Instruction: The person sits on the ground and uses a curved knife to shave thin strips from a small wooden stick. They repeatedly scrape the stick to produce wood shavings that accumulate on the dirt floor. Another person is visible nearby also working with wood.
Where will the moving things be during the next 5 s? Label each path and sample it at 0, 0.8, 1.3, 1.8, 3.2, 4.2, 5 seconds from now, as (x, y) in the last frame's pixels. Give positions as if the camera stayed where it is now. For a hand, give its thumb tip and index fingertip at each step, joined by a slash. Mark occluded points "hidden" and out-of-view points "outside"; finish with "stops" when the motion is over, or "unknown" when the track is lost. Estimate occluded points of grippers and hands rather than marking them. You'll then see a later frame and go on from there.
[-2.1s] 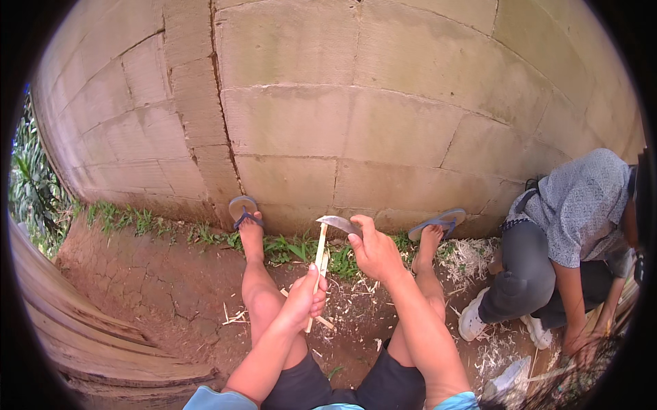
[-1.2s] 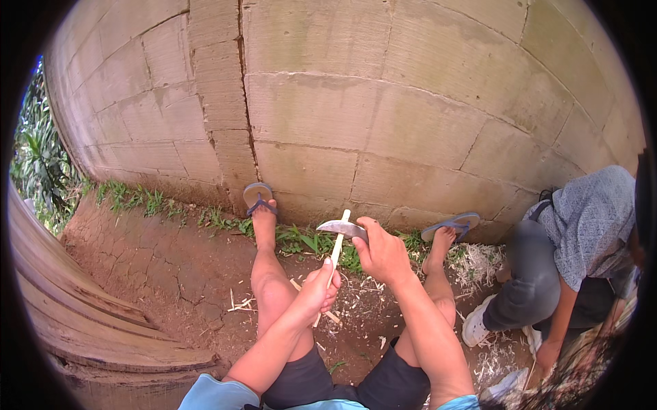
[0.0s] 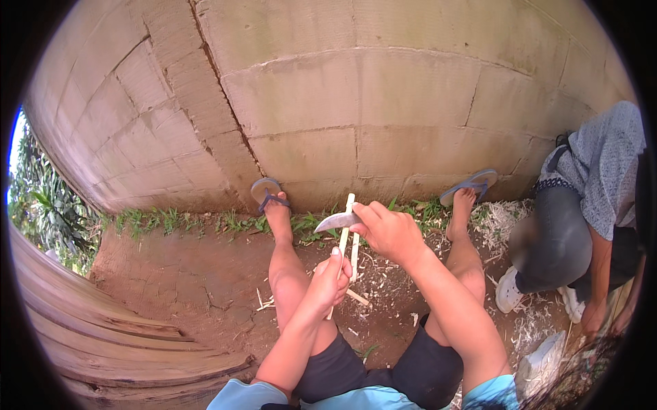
curved knife with wooden handle: (344, 219) (341, 213) (373, 168) (371, 197) (354, 226) (356, 230) (449, 165)
thin pale wooden stick: (341, 256) (333, 253) (351, 259) (339, 259) (341, 256) (352, 262) (354, 270)
left hand: (334, 248)/(349, 273) (325, 246)/(343, 268) (343, 254)/(354, 281) (333, 256)/(350, 272) (338, 261)/(350, 267) (347, 262)/(357, 274) (350, 269)/(361, 281)
right hand: (354, 226)/(359, 209) (355, 225)/(356, 209) (390, 184)/(391, 176) (381, 207)/(386, 194) (377, 232)/(373, 224) (374, 240)/(368, 231) (455, 183)/(458, 177)

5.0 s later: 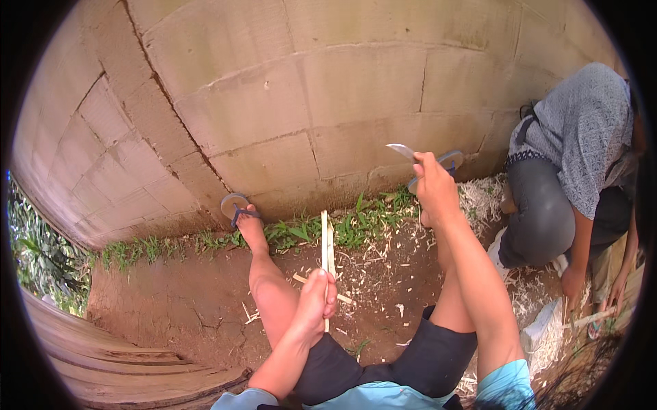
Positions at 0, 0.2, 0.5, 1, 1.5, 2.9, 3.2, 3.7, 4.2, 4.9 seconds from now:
curved knife with wooden handle: (408, 154) (343, 223) (329, 251) (327, 254) (324, 263) (293, 222) (302, 222) (319, 212) (369, 152) (367, 180)
thin pale wooden stick: (325, 271) (327, 264) (323, 269) (323, 271) (321, 277) (294, 242) (305, 242) (309, 245) (331, 262) (341, 266)
left hand: (321, 270)/(334, 280) (322, 264)/(335, 266) (318, 268)/(332, 265) (318, 271)/(331, 266) (316, 271)/(329, 277) (288, 236)/(295, 233) (294, 237)/(306, 232) (299, 236)/(316, 256) (320, 249)/(327, 278) (329, 251)/(335, 282)
right hand: (417, 171)/(419, 164) (360, 229)/(361, 217) (341, 259)/(340, 245) (342, 262)/(339, 250) (346, 267)/(333, 258) (314, 229)/(301, 213) (320, 231)/(313, 218) (339, 219)/(334, 208) (380, 174)/(372, 165) (384, 199)/(375, 188)

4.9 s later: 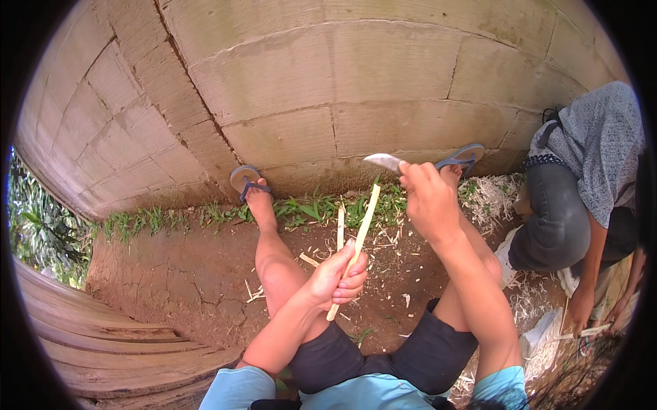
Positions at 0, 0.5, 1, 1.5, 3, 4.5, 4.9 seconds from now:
curved knife with wooden handle: (391, 163) (349, 218) (410, 154) (347, 213) (353, 204) (352, 221) (379, 196)
thin pale wooden stick: (355, 252) (334, 238) (350, 246) (340, 240) (347, 249) stops
left hand: (344, 235)/(348, 269) (327, 226)/(339, 249) (346, 235)/(358, 260) (337, 231)/(348, 253) (346, 240)/(354, 258) (336, 233)/(345, 259) (339, 234)/(349, 257)
right hand: (407, 185)/(399, 172) (380, 229)/(364, 217) (419, 170)/(420, 163) (376, 217)/(369, 207) (375, 222)/(365, 210) (373, 231)/(371, 221) (394, 208)/(393, 199)

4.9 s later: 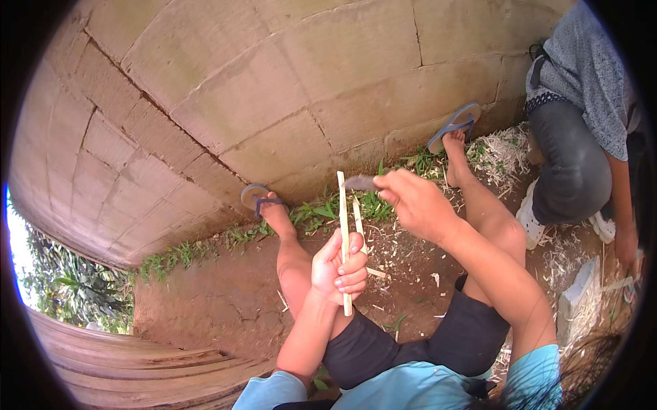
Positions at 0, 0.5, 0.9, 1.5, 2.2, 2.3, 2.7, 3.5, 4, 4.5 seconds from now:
curved knife with wooden handle: (366, 183) (347, 214) (357, 192) (398, 124) (383, 135) (395, 132) (350, 225) (380, 223) (412, 185) (391, 176)
thin pale wooden stick: (345, 243) (343, 242) (350, 243) (382, 253) (372, 252) (364, 246) (349, 243) (307, 225) (355, 238) (370, 235)
left hand: (339, 230)/(352, 250) (334, 229)/(349, 253) (341, 231)/(358, 253) (372, 247)/(384, 274) (353, 239)/(369, 268) (357, 240)/(374, 266) (346, 237)/(362, 247) (306, 227)/(314, 209) (361, 249)/(363, 221) (361, 233)/(376, 223)
right hand: (385, 192)/(382, 182) (376, 215)/(366, 209) (379, 199)/(373, 189) (412, 144)/(409, 136) (397, 160)/(390, 150) (411, 147)/(408, 135) (377, 229)/(365, 222) (357, 240)/(367, 229) (390, 184)/(386, 172) (385, 186)/(384, 155)

